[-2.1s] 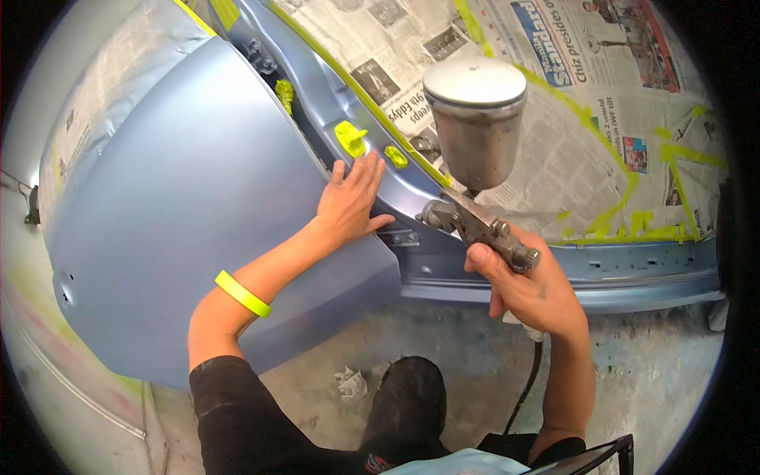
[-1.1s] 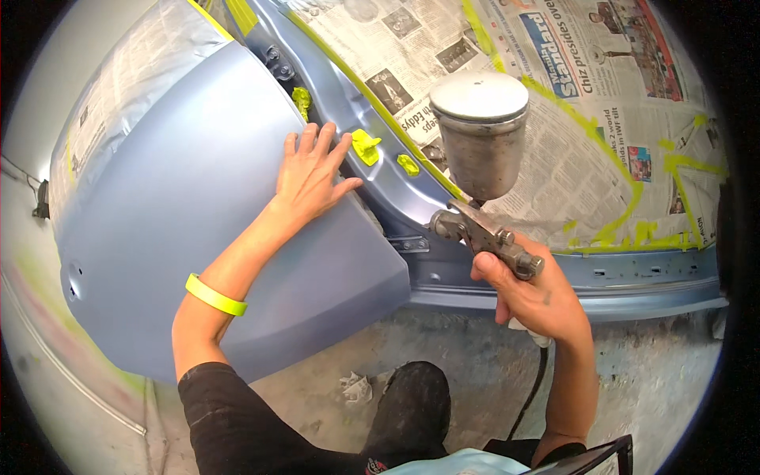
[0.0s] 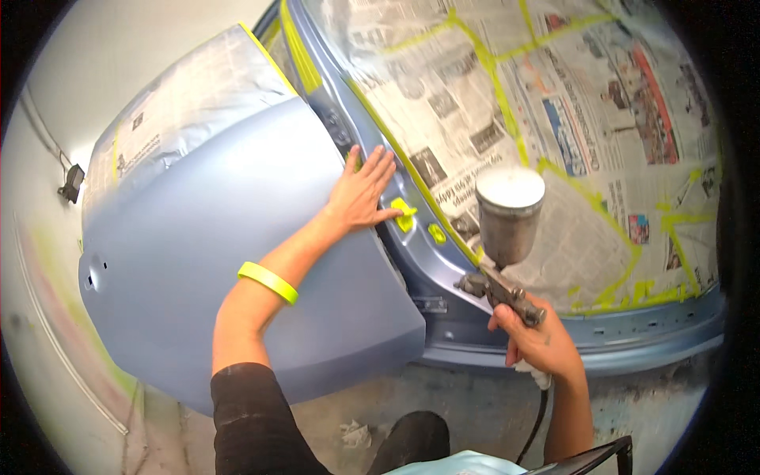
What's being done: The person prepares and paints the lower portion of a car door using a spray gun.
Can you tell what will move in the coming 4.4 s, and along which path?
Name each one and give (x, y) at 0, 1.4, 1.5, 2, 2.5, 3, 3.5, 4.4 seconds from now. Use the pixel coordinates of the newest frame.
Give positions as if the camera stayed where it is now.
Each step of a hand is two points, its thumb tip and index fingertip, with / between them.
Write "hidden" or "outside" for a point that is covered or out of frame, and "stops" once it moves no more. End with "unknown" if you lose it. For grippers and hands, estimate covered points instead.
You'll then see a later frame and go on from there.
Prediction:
metal spray gun with paint cup: (496, 275) (520, 277) (528, 319) (550, 381) (551, 383) (548, 372) (552, 381) (534, 388)
left hand: (398, 212)/(390, 162) (434, 269)/(412, 233) (457, 358)/(447, 326) (452, 380)/(432, 351) (526, 337)/(475, 315) (514, 369)/(510, 328) (511, 351)/(486, 313) (481, 337)/(441, 317)
right hand: (494, 310)/(491, 312) (519, 316)/(522, 316) (520, 355)/(526, 355) (534, 412)/(538, 406) (539, 413)/(544, 409) (535, 403)/(539, 401) (539, 413)/(543, 407) (523, 418)/(530, 410)

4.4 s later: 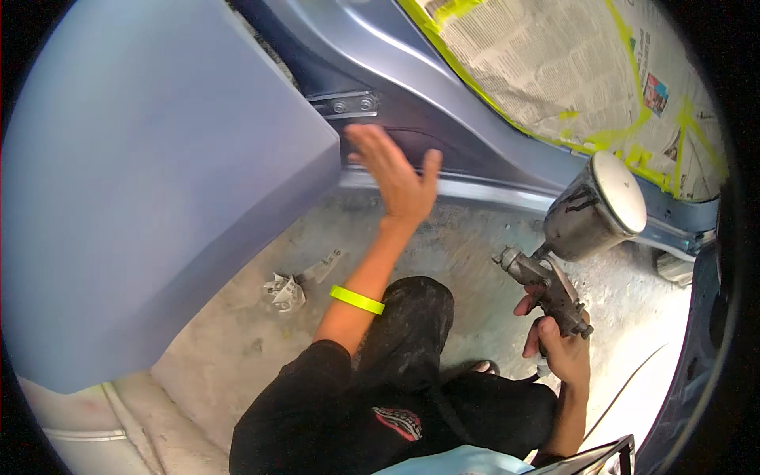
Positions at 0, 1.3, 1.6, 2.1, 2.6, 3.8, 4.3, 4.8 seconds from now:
metal spray gun with paint cup: (546, 261) (508, 266) (516, 266) (515, 268) (506, 261) (519, 266) (514, 267) (519, 263)
left hand: (440, 155)/(373, 124) (321, 196)/(327, 176) (247, 105)/(261, 67) (316, 168)/(329, 137) (295, 219)/(321, 168) (253, 109)/(255, 21) (264, 76)/outside (356, 127)/(359, 46)
right hand: (546, 317)/(534, 285) (516, 335)/(514, 294) (518, 331)/(520, 289) (512, 346)/(520, 289) (504, 327)/(501, 298) (509, 331)/(507, 313) (506, 328)/(501, 307) (512, 323)/(508, 302)

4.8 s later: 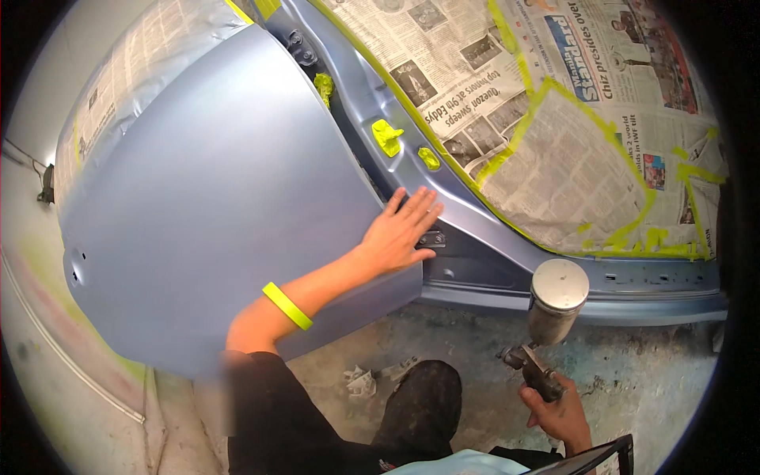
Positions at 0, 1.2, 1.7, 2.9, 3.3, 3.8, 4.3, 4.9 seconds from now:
metal spray gun with paint cup: (537, 349) (532, 343) (538, 343) (536, 348) (535, 350) (543, 347) (561, 347) (630, 352)
left hand: (433, 253)/(436, 201) (368, 86)/(313, 48) (374, 52)/(305, 37) (374, 63)/(315, 25) (395, 102)/(346, 56) (453, 221)/(429, 170) (562, 313)/(555, 264) (578, 306)/(594, 270)
right hand: (524, 393)/(530, 385) (521, 387)/(527, 386) (526, 386)/(531, 385) (524, 393)/(527, 387) (522, 394)/(527, 387) (530, 388)/(534, 388) (547, 385)/(547, 379) (607, 381)/(608, 377)

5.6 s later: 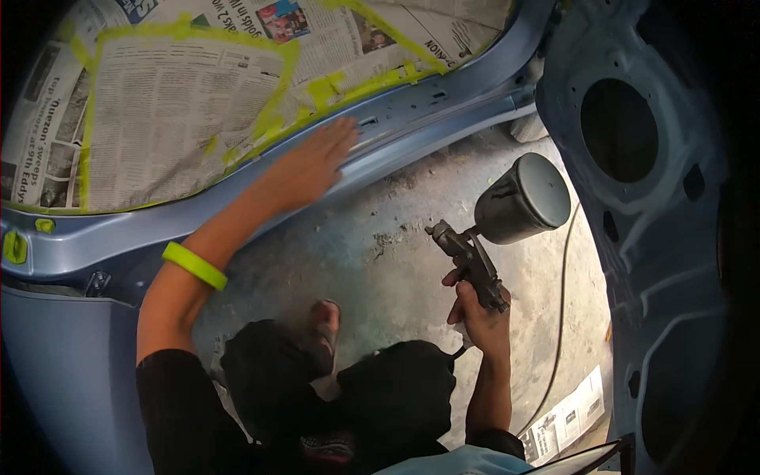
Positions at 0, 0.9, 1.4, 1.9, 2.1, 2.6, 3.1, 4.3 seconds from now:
metal spray gun with paint cup: (475, 237) (459, 217) (478, 245) (521, 276) (516, 272) (518, 292) (515, 304) (495, 281)
left hand: (336, 172)/(354, 133) (273, 213)/(269, 175) (403, 138)/(417, 105) (428, 120)/(439, 86) (380, 146)/(396, 112) (471, 99)/(484, 76) (438, 156)/(460, 120) (381, 270)/(393, 280)
right hand: (457, 282)/(454, 275) (457, 262)/(451, 240) (463, 290)/(457, 281) (495, 316)/(494, 297) (492, 312)/(488, 290) (489, 332)/(488, 319) (483, 348)/(491, 327) (472, 328)/(471, 318)

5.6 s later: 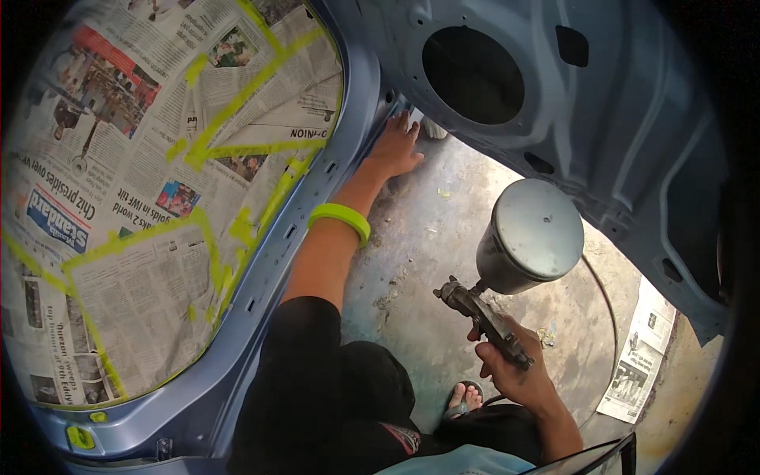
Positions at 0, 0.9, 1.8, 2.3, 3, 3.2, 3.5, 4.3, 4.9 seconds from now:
metal spray gun with paint cup: (483, 294) (446, 211) (471, 274) (461, 291) (511, 318) (506, 319) (483, 322) (534, 316) (518, 281)
left hand: (419, 157)/(412, 122) (391, 204)/(383, 171) (334, 207)/(327, 172) (257, 345)/(235, 320) (355, 277)/(338, 239) (317, 359)/(288, 327) (299, 395)/(260, 374) (480, 318)/(475, 284) (527, 385)/(524, 387)
right hand: (474, 349)/(479, 319) (440, 258)/(443, 239) (464, 320)/(466, 306) (464, 343)/(461, 323) (517, 382)/(501, 347) (523, 377)/(501, 347) (501, 385)/(484, 350) (547, 387)/(533, 332) (531, 336)/(513, 311)

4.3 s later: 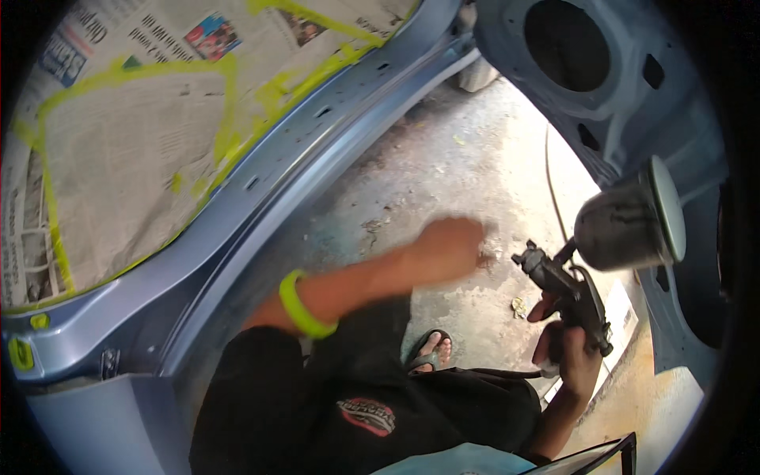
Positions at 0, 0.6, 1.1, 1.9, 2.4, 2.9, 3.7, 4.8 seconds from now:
metal spray gun with paint cup: (568, 259) (564, 220) (552, 208) (559, 215) (577, 216) (553, 230) (548, 247) (525, 198)
left hand: (489, 259)/(487, 225) (528, 335)/(525, 336) (525, 330)/(526, 328) (519, 356)/(532, 333) (524, 349)/(537, 328) (526, 325)/(533, 316) (534, 338)/(516, 328) (522, 339)/(531, 304)
right hand: (582, 324)/(553, 279) (577, 270)/(546, 251) (564, 251)/(538, 240) (540, 241)/(538, 257) (566, 251)/(558, 246) (601, 298)/(561, 263) (591, 327)/(573, 273) (556, 256)/(525, 234)

